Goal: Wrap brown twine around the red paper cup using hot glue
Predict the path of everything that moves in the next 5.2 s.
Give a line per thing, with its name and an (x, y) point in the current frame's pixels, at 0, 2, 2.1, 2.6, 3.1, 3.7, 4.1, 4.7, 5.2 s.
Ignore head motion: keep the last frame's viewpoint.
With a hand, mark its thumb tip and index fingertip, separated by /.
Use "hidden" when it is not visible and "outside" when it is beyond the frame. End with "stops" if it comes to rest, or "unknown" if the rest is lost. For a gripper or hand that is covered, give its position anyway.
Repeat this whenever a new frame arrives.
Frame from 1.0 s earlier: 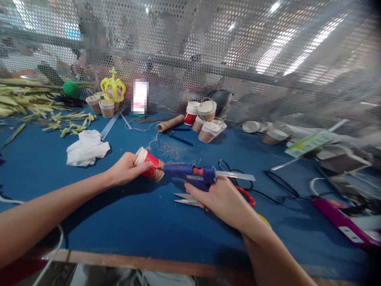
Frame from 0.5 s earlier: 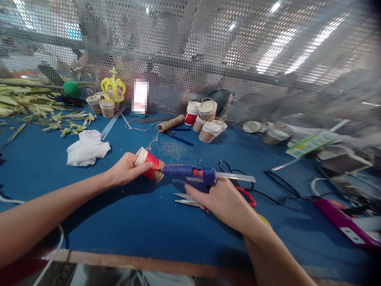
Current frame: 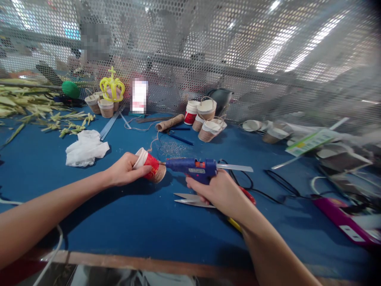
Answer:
red paper cup partly wrapped in twine: (151, 165) (150, 165) (149, 165) (150, 166) (151, 166) (150, 165) (152, 165) (155, 173) (160, 183)
blue hot glue gun: (195, 168) (193, 173) (192, 174) (194, 168) (192, 163) (200, 145) (190, 151) (195, 155) (195, 155)
brown twine strand: (153, 141) (153, 141) (153, 141) (153, 141) (153, 141) (153, 141) (153, 141) (153, 141) (160, 147)
left hand: (151, 168)/(140, 178) (152, 165)/(154, 172) (153, 165)/(155, 171) (151, 167)/(145, 177) (151, 169)/(138, 176) (151, 166)/(139, 174) (151, 170)/(138, 177) (155, 177)/(141, 185) (159, 187)/(142, 194)
right hand: (186, 178)/(197, 190) (187, 183)/(200, 195) (186, 184)/(198, 194) (187, 178)/(198, 190) (185, 174)/(192, 188) (195, 152)/(198, 157) (191, 151)/(196, 160) (160, 151)/(156, 156) (156, 166)/(147, 157)

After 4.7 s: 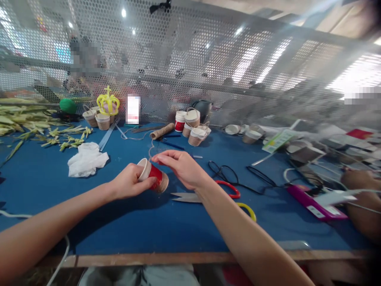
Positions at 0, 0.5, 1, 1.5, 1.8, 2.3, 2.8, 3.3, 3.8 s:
red paper cup partly wrapped in twine: (154, 176) (159, 184) (157, 177) (155, 180) (155, 180) (156, 181) (155, 182) (154, 177) (147, 169)
brown twine strand: (151, 149) (157, 153) (165, 157) (168, 164) (168, 166) (167, 167) (165, 162) (160, 156) (152, 148)
left hand: (154, 180)/(143, 188) (158, 187)/(144, 195) (159, 173)/(145, 183) (156, 173)/(150, 182) (157, 178)/(149, 186) (155, 183)/(144, 193) (155, 185)/(140, 198) (154, 175)/(149, 186) (149, 158)/(149, 164)
right hand: (157, 156)/(154, 161) (154, 168)/(146, 162) (164, 160)/(163, 161) (170, 154)/(170, 158) (169, 157)/(170, 163) (165, 162)/(166, 167) (163, 166)/(163, 168) (164, 163)/(162, 167) (155, 173)/(158, 169)

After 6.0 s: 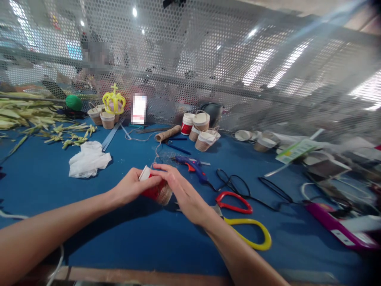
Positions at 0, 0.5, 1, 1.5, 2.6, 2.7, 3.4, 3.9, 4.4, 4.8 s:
red paper cup partly wrapped in twine: (155, 186) (153, 179) stops
blue hot glue gun: (191, 164) (191, 164) (201, 155) (190, 182) (187, 189) (188, 188) (191, 185) stops
left hand: (162, 177)/(161, 185) (157, 175)/(149, 186) (156, 172)/(145, 183) (153, 168)/(151, 179) (154, 169)/(152, 180) (154, 170)/(151, 181) (156, 173)/(149, 185) stops
right hand: (167, 174)/(150, 171) (196, 165)/(199, 167) (191, 166)/(193, 167) (180, 192)/(184, 197) (180, 197)/(185, 203) (180, 196)/(187, 204) (183, 194)/(194, 209) (182, 192)/(192, 203) (183, 193)/(193, 204) (184, 193)/(192, 206)

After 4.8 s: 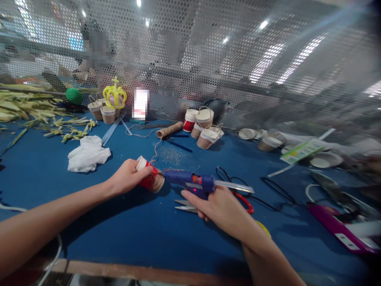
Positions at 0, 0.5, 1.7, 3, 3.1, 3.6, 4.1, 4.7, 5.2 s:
red paper cup partly wrapped in twine: (151, 176) (150, 175) (151, 176) (151, 176) (151, 176) (151, 174) (151, 175) (157, 184) (157, 187)
blue hot glue gun: (191, 181) (191, 186) (193, 179) (191, 175) (190, 174) (196, 158) (186, 162) (190, 161) (190, 161)
brown twine strand: (156, 149) (156, 149) (156, 149) (156, 149) (156, 149) (156, 149) (156, 149) (167, 169) (171, 171)
left hand: (154, 169)/(148, 181) (154, 169)/(152, 180) (154, 170)/(149, 183) (154, 170)/(140, 181) (153, 171)/(140, 181) (153, 168)/(141, 180) (154, 169)/(142, 181) (160, 177)/(148, 189) (161, 180)/(153, 188)
right hand: (183, 191)/(192, 205) (182, 195)/(194, 208) (183, 191)/(194, 203) (180, 186)/(197, 204) (180, 185)/(197, 205) (190, 163)/(193, 169) (185, 158)/(191, 168) (168, 164)/(166, 165) (173, 162)/(171, 166)

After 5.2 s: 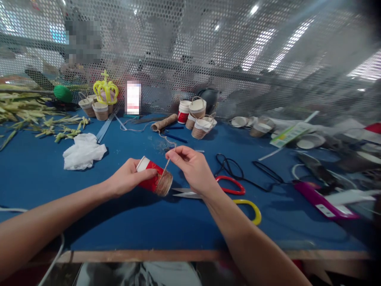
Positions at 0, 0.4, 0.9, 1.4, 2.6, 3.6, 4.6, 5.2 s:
red paper cup partly wrapped in twine: (155, 177) (155, 176) (155, 176) (155, 173) (153, 168) (155, 176) (150, 171) (146, 168)
brown twine strand: (167, 161) (166, 162) (164, 160) (163, 158) (159, 151) (162, 153) (145, 142) (145, 142)
left hand: (158, 170)/(151, 179) (158, 173)/(154, 179) (157, 176)/(149, 184) (155, 181)/(146, 190) (158, 179)/(157, 180) (159, 182)/(151, 184) (156, 164)/(149, 169) (152, 160)/(147, 165)
right hand: (168, 152)/(167, 156) (165, 154)/(166, 159) (162, 158)/(164, 164) (165, 153)/(163, 162) (162, 158)/(157, 158) (159, 162)/(162, 165) (149, 186)/(148, 160) (189, 162)/(192, 163)

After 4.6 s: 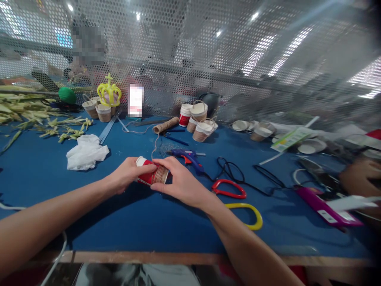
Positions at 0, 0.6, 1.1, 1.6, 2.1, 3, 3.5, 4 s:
red paper cup partly wrapped in twine: (152, 172) (147, 170) (146, 166) stops
blue hot glue gun: (188, 157) (188, 157) (195, 148) (180, 172) (175, 178) (174, 180) (175, 177) (178, 174)
left hand: (158, 166)/(151, 171) (154, 162)/(149, 167) (149, 158)/(145, 163) (147, 156)/(148, 162) (146, 155)/(146, 161) (146, 155)/(144, 160) (147, 156)/(146, 162) (148, 158)/(151, 164)
right hand: (151, 187)/(150, 161) (190, 164)/(193, 166) (187, 159)/(188, 165) (180, 181)/(173, 183) (176, 182)/(178, 188) (177, 184)/(177, 190) (177, 182)/(178, 188) (179, 179)/(180, 185)

